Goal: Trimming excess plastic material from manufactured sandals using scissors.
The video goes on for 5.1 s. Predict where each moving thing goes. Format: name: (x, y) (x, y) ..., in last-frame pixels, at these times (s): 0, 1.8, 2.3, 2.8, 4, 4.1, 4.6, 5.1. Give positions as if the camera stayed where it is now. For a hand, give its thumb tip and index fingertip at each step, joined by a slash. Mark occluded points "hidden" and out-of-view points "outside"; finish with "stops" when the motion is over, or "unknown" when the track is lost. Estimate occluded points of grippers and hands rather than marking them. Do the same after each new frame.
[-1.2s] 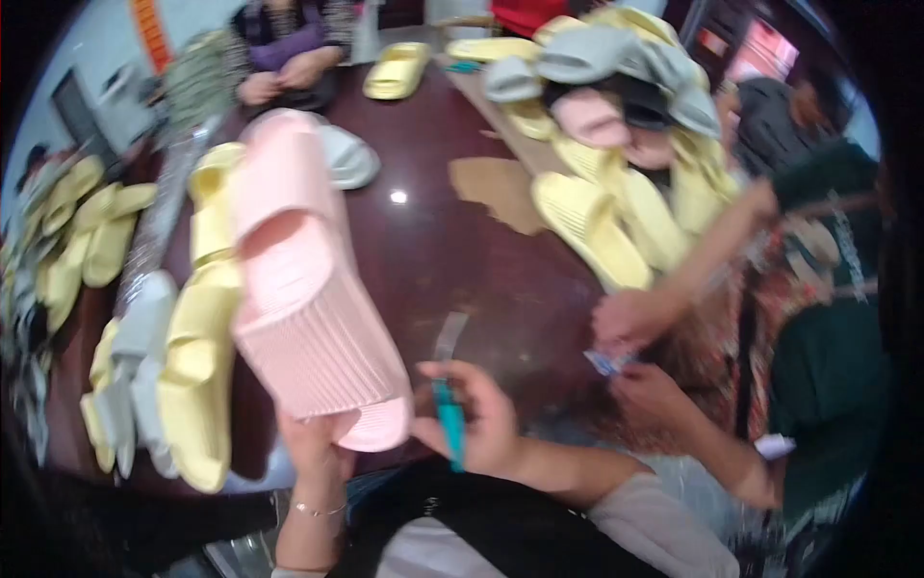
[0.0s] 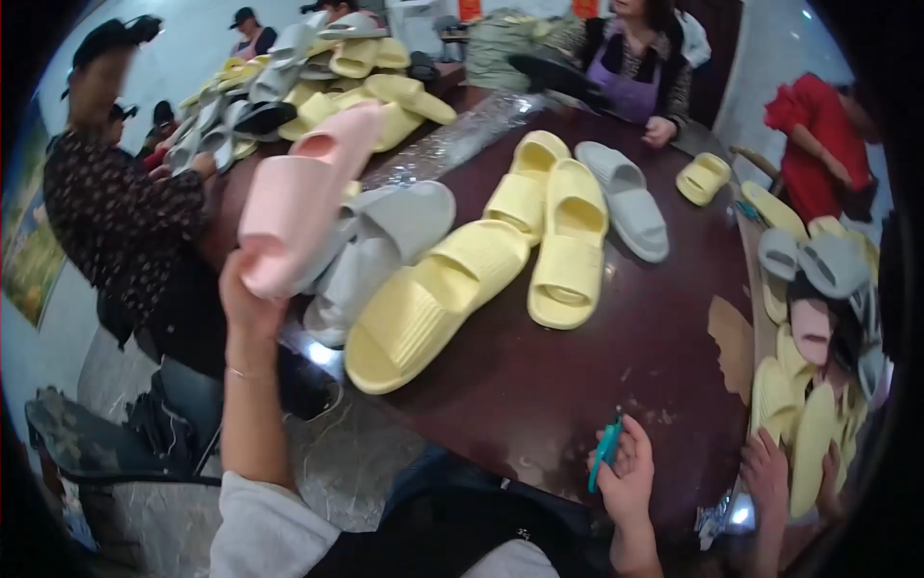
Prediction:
teal-handled scissors: (605, 445) (685, 489) (653, 490) (700, 480) (752, 351) (702, 421) (682, 481) (643, 516)
yellow ribbed sandal: hidden (824, 410) (824, 410) (824, 410) (824, 410) (824, 410) (824, 410) (747, 339)
right hand: (591, 462)/(621, 417) (661, 504)/(700, 468) (636, 500)/(668, 460) (680, 495)/(714, 457) (741, 361)/(769, 317) (689, 438)/(717, 398) (668, 490)/(692, 464) (621, 531)/(655, 495)

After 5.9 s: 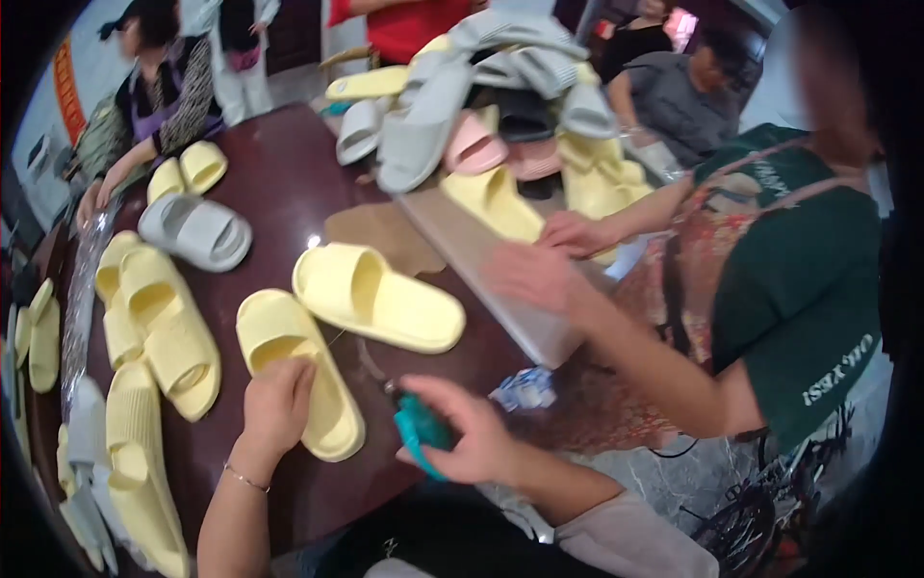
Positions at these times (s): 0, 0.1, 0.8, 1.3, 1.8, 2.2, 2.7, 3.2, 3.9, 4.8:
teal-handled scissors: (410, 419) (416, 405) (381, 382) (405, 338) (335, 452) (336, 427) (366, 367) (334, 339) (356, 393) (348, 371)
yellow ribbed sandal: (300, 370) (302, 393) (287, 420) (264, 486) (279, 449) (299, 447) (299, 447) (298, 441) (273, 426) (249, 448)
yellow ribbed sandal: (378, 298) (378, 298) (378, 298) (378, 298) (378, 298) (378, 298) (378, 298) (363, 320) (318, 382) (315, 418)
left hand: (310, 375)/(307, 371) (295, 371)/(299, 369) (277, 391)/(282, 384) (117, 567)/(122, 565) (273, 512)/(284, 504) (313, 570)/(329, 573) outside (333, 459)/(294, 411) (324, 468)/(248, 394) (295, 436)/(255, 400)
right hand: (406, 455)/(403, 384) (415, 443)/(414, 373) (393, 407)/(383, 355) (415, 359)/(410, 311) (348, 488)/(323, 425) (355, 448)/(336, 398) (364, 391)/(365, 341) (334, 360)/(334, 313) (337, 411)/(343, 344) (344, 375)/(348, 340)

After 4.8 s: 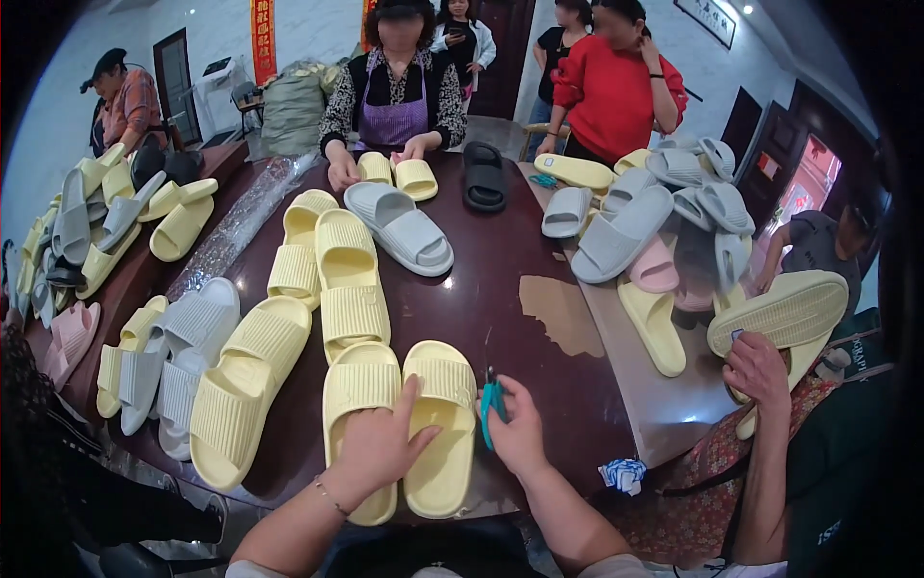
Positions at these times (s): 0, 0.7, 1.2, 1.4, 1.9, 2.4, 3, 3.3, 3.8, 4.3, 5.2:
teal-handled scissors: (491, 402) (490, 428) (554, 393) (555, 402) (600, 416) (593, 435) (580, 442) (533, 461) (524, 460) (498, 513) (472, 456)
yellow ribbed sandal: (362, 422) (401, 364) (449, 357) (437, 409) (501, 372) (460, 404) (458, 397) (428, 408) (455, 414) (480, 437) (153, 390)
yellow ribbed sandal: (437, 426) (310, 374) (447, 483) (450, 503) (411, 448) (397, 462) (330, 335) (331, 339) (379, 336) (409, 337) (143, 307)
left hand: (424, 432)/(406, 388) (363, 391)/(369, 360) (389, 429)/(406, 402) (439, 467)/(463, 455) (400, 448)/(411, 402) (389, 443)/(387, 391) (360, 381)/(334, 349) (384, 416)/(335, 357) (424, 455)/(374, 377) (431, 485)/(413, 395) (113, 398)/(119, 371)
right hand: (486, 403)/(503, 377) (472, 447)/(498, 401) (527, 418)/(538, 386) (535, 409)/(547, 382) (576, 408)/(598, 392) (563, 436)/(583, 411) (550, 443)/(570, 420) (499, 471)/(516, 441) (493, 461)/(510, 430) (467, 482)/(478, 445) (441, 462)/(455, 430)

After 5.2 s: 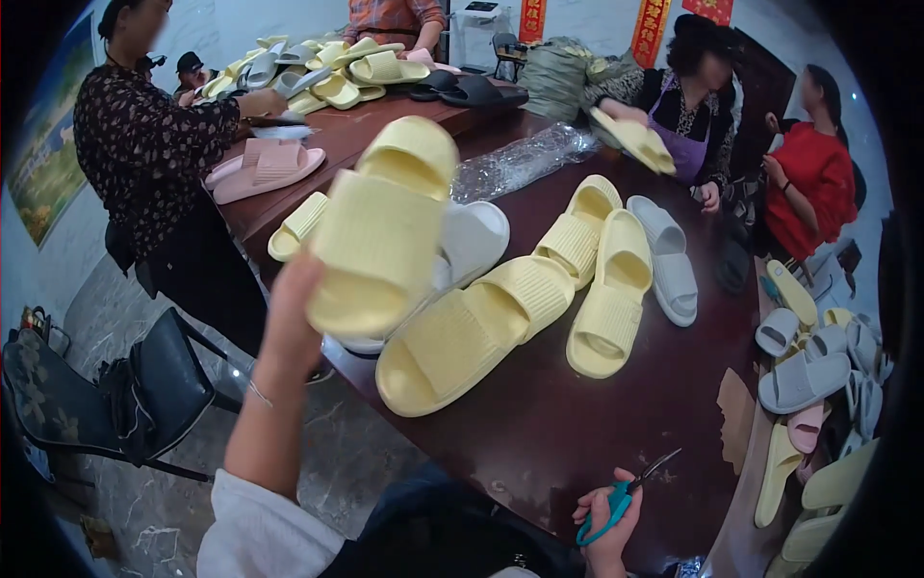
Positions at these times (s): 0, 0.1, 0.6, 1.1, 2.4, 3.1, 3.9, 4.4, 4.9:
teal-handled scissors: (618, 500) (615, 502) (570, 501) (605, 490) (794, 365) (689, 479) (682, 414) (637, 501) (664, 496)
yellow ribbed sandal: (368, 275) (329, 224) (312, 171) (346, 178) stops
yellow ribbed sandal: (396, 188) (367, 182) (347, 187) (377, 196) stops
grey ribbed sandal: (804, 381) (804, 381) (804, 381) (804, 381) (808, 368) (658, 462) (616, 482) (609, 448) (609, 448)
grey ribbed sandal: (777, 331) (777, 331) (777, 331) (777, 331) (777, 331) (672, 392) (655, 405) (649, 469) (662, 491)
left hand: (318, 259)/(337, 234) (277, 211)/(306, 200) (254, 193)/(265, 180) (513, 414)/(526, 396) (595, 519)/(619, 515) (611, 428)/(609, 401) (576, 525)/(599, 512) (559, 454)/(561, 448) (616, 499)/(634, 482)
right hand: (594, 492)/(618, 470) (594, 496)/(622, 470) (550, 511)/(582, 471) (582, 505)/(616, 471) (793, 373)/(807, 355) (670, 494)/(703, 455) (675, 432)/(693, 405) (615, 513)/(652, 480) (639, 504)/(677, 476)

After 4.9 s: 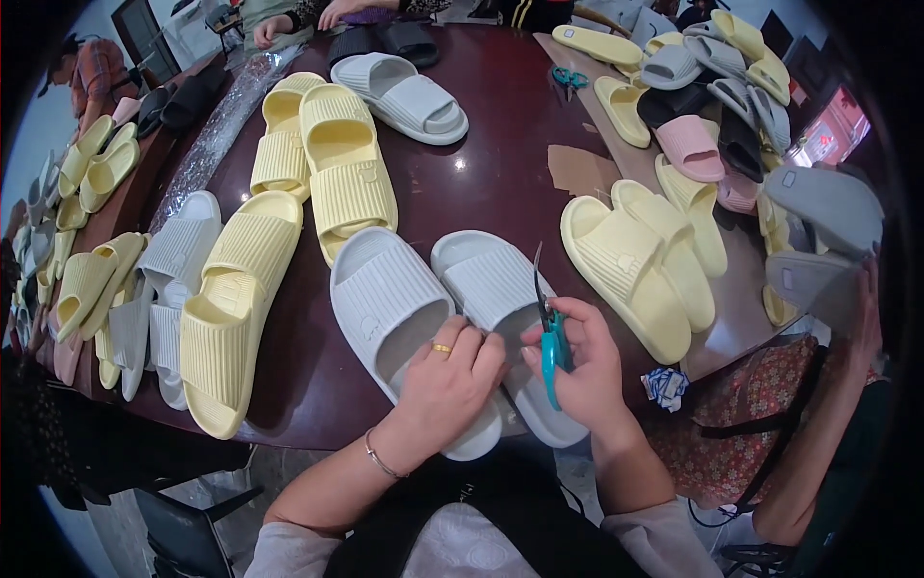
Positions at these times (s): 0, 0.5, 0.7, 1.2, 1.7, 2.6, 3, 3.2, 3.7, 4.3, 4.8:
teal-handled scissors: (550, 332) (586, 321) (568, 355) (559, 373) (602, 313) (603, 353) (543, 364) (510, 353) (498, 345) (485, 404) (424, 371)
grey ribbed sandal: (411, 335) (456, 366) (456, 366) (456, 366) (456, 366) (435, 350) (453, 227) (430, 239) (426, 233) (393, 227) (388, 212)
grey ribbed sandal: (508, 332) (508, 332) (508, 332) (508, 332) (508, 332) (528, 345) (327, 268) (313, 290) (305, 283) (302, 282) (293, 285)
blue-bordered white size sticker: hidden hidden hidden hidden hidden hidden (476, 350) (469, 355) (467, 357) (451, 405) hidden
blue-bordered white size sticker: hidden hidden hidden hidden hidden hidden (423, 415) (403, 419) (394, 414) (394, 389) (403, 397)
left hand: (497, 366)/(496, 341) (501, 397)/(516, 391) (422, 346)/(412, 333) (442, 370)/(440, 350) (228, 472)/(226, 462) (506, 346)/(480, 293) (367, 276)/(398, 220) (346, 261)/(388, 219) (335, 262)/(386, 233) (299, 262)/(355, 220) (287, 269)/(346, 219)
right hand: (526, 357)/(548, 302) (556, 337)/(589, 292) (556, 374)/(583, 317) (552, 392)/(566, 340) (585, 328)/(615, 284) (578, 359)/(606, 325) (515, 378)/(545, 325) (486, 372)/(509, 322) (479, 355)/(506, 311) (461, 409)/(479, 359) (423, 397)/(416, 339)

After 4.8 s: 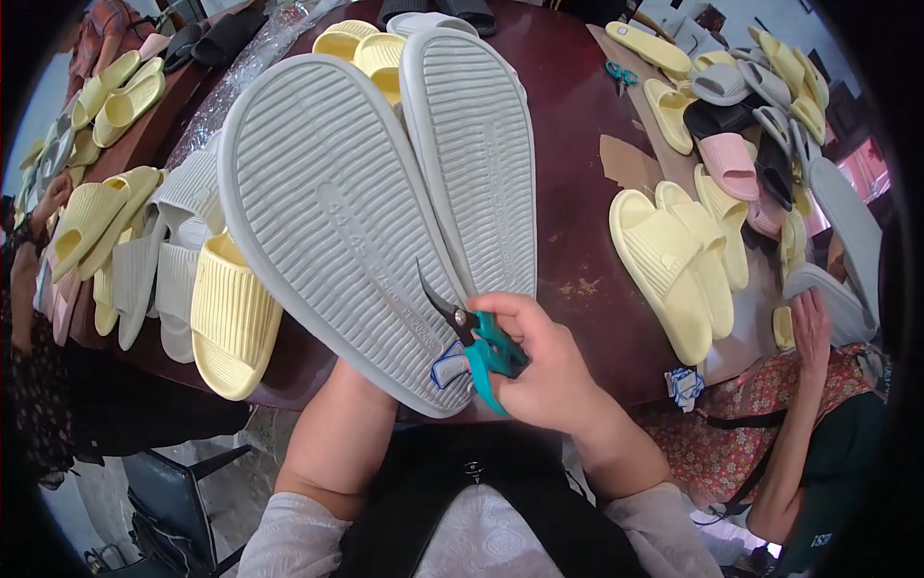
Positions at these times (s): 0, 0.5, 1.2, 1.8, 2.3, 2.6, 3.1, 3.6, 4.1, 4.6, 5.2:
teal-handled scissors: (475, 341) (463, 340) (583, 401) (669, 372) (638, 368) (676, 350) (639, 335) (622, 321) (665, 331) (625, 374) (582, 410)
grey ribbed sandal: (476, 166) (479, 168) (453, 182) (464, 180) (502, 176) (491, 215) (471, 266) (470, 281) (382, 186) (363, 172) (386, 172)
grey ribbed sandal: (346, 231) (343, 219) (341, 235) (346, 230) (348, 238) (572, 330) (505, 358) (493, 371) (508, 325) (483, 278) (482, 299)
left hand: (342, 213)/(420, 168) (362, 202)/(418, 168) (491, 244)/(530, 226) (518, 279)/(533, 250) (436, 233)/(425, 179) (509, 309)/(516, 259) (453, 315)/(460, 257) (400, 318)/(370, 263) (366, 289)/(357, 265) (416, 309)/(345, 255) (452, 345)/(367, 277)
right hand: (470, 368)/(472, 306) (461, 357)/(468, 304) (578, 422)/(588, 375) (672, 385)/(688, 356) (597, 387)/(636, 329) (648, 348)/(670, 305) (627, 330)/(636, 308) (597, 331)/(615, 301) (648, 326)/(660, 301) (615, 374)/(611, 349) (576, 397)/(553, 375)

